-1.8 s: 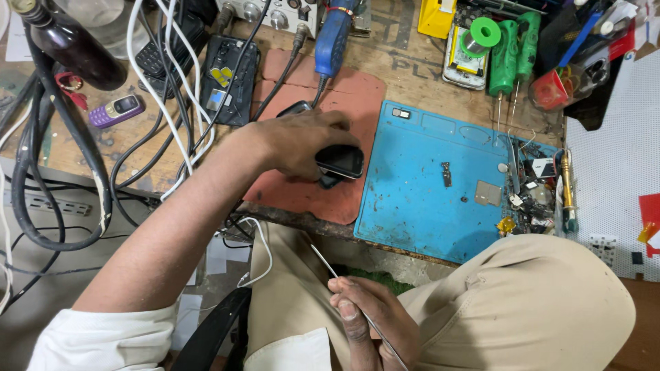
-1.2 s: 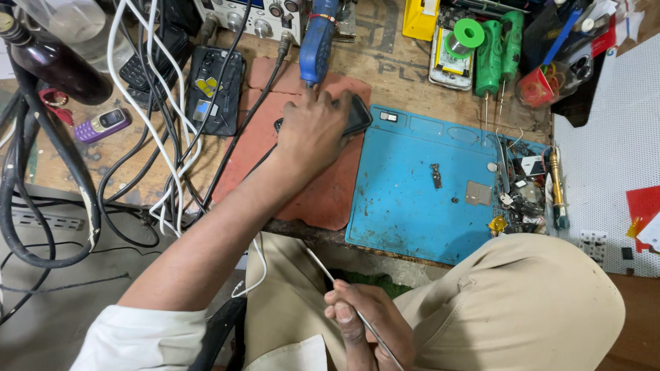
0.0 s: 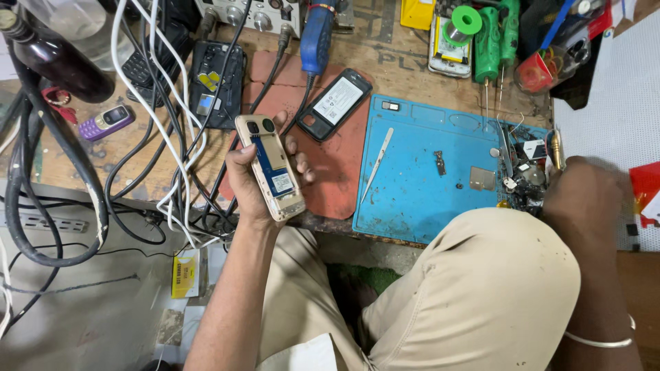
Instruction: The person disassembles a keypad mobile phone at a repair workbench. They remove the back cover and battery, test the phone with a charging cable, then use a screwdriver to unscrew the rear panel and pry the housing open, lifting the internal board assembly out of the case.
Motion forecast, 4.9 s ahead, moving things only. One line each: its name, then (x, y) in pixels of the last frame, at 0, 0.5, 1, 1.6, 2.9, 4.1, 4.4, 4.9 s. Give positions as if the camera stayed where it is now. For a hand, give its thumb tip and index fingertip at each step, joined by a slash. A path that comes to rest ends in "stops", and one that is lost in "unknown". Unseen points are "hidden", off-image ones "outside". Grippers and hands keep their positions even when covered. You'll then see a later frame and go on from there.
gold keypad phone body: (271, 168) (284, 171) (252, 189) (305, 176) (302, 188) stops
gold precision screwdriver: (559, 157) (555, 157) (540, 146) (421, 162) (359, 139) (348, 137) stops
left hand: (252, 146)/(281, 116) (254, 157)/(280, 147) (239, 197)/(225, 177) (294, 187)/(262, 153) (307, 211)/(274, 159) (304, 207)/(283, 165) (303, 207)/(284, 164) (304, 210)/(261, 175)
right hand: (555, 176)/(565, 183) (558, 174)/(569, 170) (561, 163)/(600, 159) (424, 164)/(449, 151) (364, 148)/(377, 120) (343, 155)/(354, 114) (343, 156)/(355, 118) (347, 153)/(359, 115)

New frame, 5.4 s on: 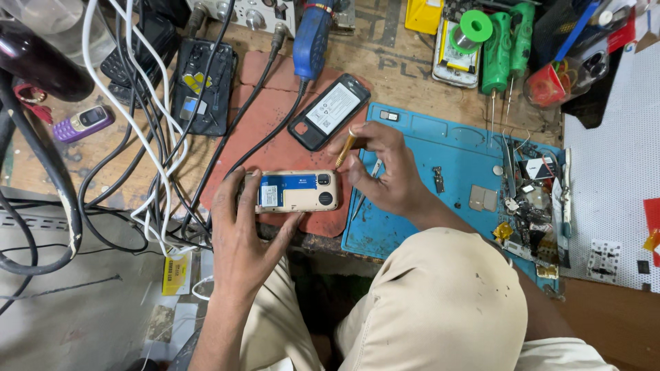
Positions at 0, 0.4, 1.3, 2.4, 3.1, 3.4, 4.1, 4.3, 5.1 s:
black back cover with white-labelled battery: (329, 111) (329, 111) (331, 112) (338, 138) stops
gold precision screwdriver: (344, 150) (344, 147) (344, 156) (353, 141) (425, 100) (427, 96) (350, 164) (350, 165) (341, 172)
left hand: (295, 216)/(255, 173) (296, 216)/(256, 173) (324, 147)/(324, 119) (350, 190)/(323, 160) (362, 155)/(354, 151) (359, 150)/(361, 143) (315, 205)/(287, 168) stops
right hand: (340, 164)/(352, 127) (339, 167)/(351, 130) (334, 179)/(352, 141) (347, 163)/(365, 118) (400, 117)/(457, 86) (406, 108)/(467, 79) (348, 186)/(361, 143) (349, 186)/(360, 144) (344, 190)/(346, 158)

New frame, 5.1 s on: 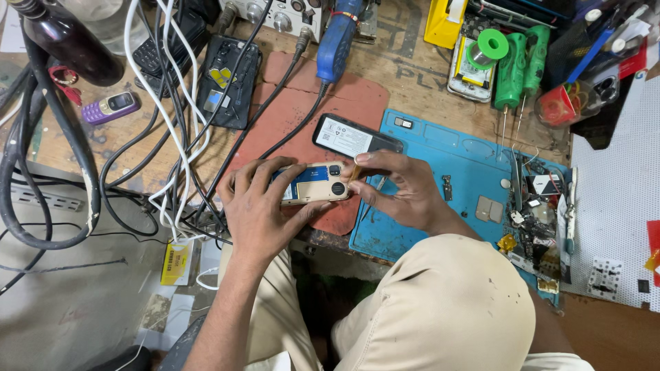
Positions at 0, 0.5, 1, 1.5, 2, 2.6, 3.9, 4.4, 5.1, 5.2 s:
gold precision screwdriver: (355, 174) (358, 169) (356, 173) (353, 175) (351, 175) (359, 163) (423, 111) (402, 114) (448, 104) (448, 104)
right hand: (356, 192)/(362, 161) (354, 189)/(364, 154) (352, 190)/(362, 156) (348, 192)/(359, 156) (348, 194)/(359, 158) (353, 188)/(364, 145) (405, 125)/(447, 83) (393, 128)/(403, 109) (432, 118)/(445, 104) (432, 117)/(445, 103)

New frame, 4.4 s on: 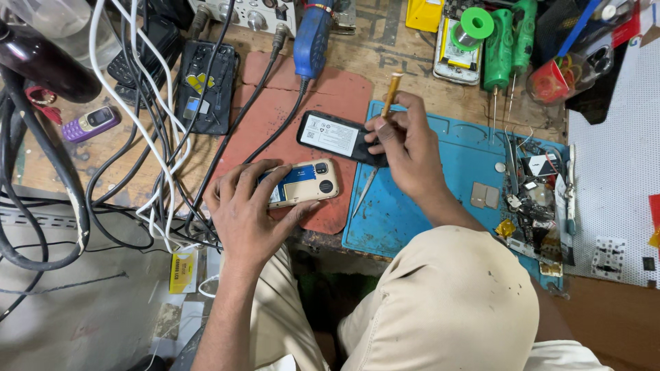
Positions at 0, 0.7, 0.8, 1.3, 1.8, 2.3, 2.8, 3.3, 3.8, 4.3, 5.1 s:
gold keypad phone body: (292, 184) (292, 184) (292, 184) (291, 186) (292, 193) (290, 216) (293, 204) (304, 202) (309, 202) stops
gold precision screwdriver: (388, 103) (434, 89) (434, 89) (393, 108) (377, 119) (380, 118) (361, 141) (355, 148) (347, 155) (333, 163) (335, 156)
left hand: (312, 204)/(288, 167) (313, 204)/(288, 168) (312, 204)/(288, 167) (292, 219)/(260, 158) (285, 226)/(252, 174) (291, 181)/(303, 173) (291, 223)/(270, 168) (288, 231)/(264, 172) (291, 230)/(271, 174) (291, 229)/(274, 170) (294, 227)/(276, 170)
right hand: (379, 119)/(389, 99) (419, 105)/(432, 89) (419, 104)/(432, 88) (378, 128)/(389, 106) (367, 144)/(396, 90) (369, 142)/(402, 86) (356, 165)/(380, 110) (350, 170)/(374, 120) (346, 175)/(361, 130) (326, 188)/(331, 151) (331, 178)/(340, 139)

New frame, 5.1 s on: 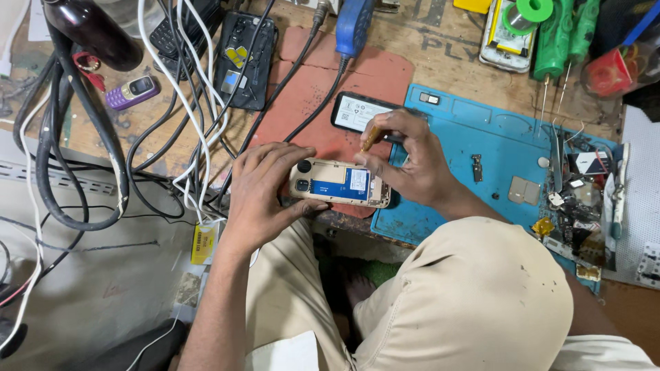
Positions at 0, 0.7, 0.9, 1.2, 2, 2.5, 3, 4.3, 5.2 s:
gold keypad phone body: (339, 182) (338, 183) (338, 183) (338, 183) (338, 183) (338, 183) (337, 187) (338, 184) (334, 170)
gold precision screwdriver: (371, 139) (359, 140) (365, 139) (371, 136) (372, 140) (368, 140) (363, 139) (433, 83) (413, 114)
left hand: (322, 209)/(309, 150) (323, 213)/(305, 152) (342, 214)/(309, 160) (563, 314)/(507, 170) outside/(594, 177) (506, 277)/(475, 182) (320, 210)/(299, 153) (324, 208)/(303, 158) (317, 195)/(298, 149)
right hand: (363, 162)/(379, 122) (356, 157)/(361, 117) (364, 155)/(373, 114) (376, 175)/(377, 131) (365, 169)/(389, 118) (367, 163)/(385, 123) (357, 162)/(365, 122) (420, 99)/(434, 72) (405, 129)/(416, 102)

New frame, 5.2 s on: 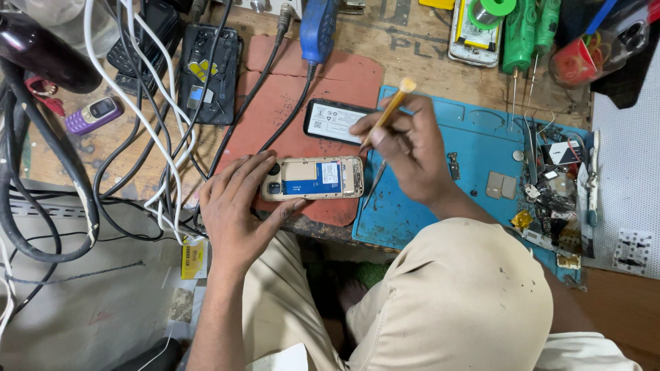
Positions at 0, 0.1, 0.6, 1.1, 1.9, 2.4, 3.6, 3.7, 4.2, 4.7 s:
gold precision screwdriver: (385, 116) (358, 150) (338, 171) (329, 180) (327, 181) (327, 180) (330, 175) (327, 180) (326, 178) (332, 169)
right hand: (378, 132)/(387, 104) (357, 170)/(364, 125) (340, 193)/(339, 156) (331, 205)/(329, 173) (332, 199)/(325, 168) (333, 199)/(328, 169) (328, 198)/(324, 160) (330, 202)/(329, 167) (329, 203)/(324, 163) (335, 192)/(332, 150)

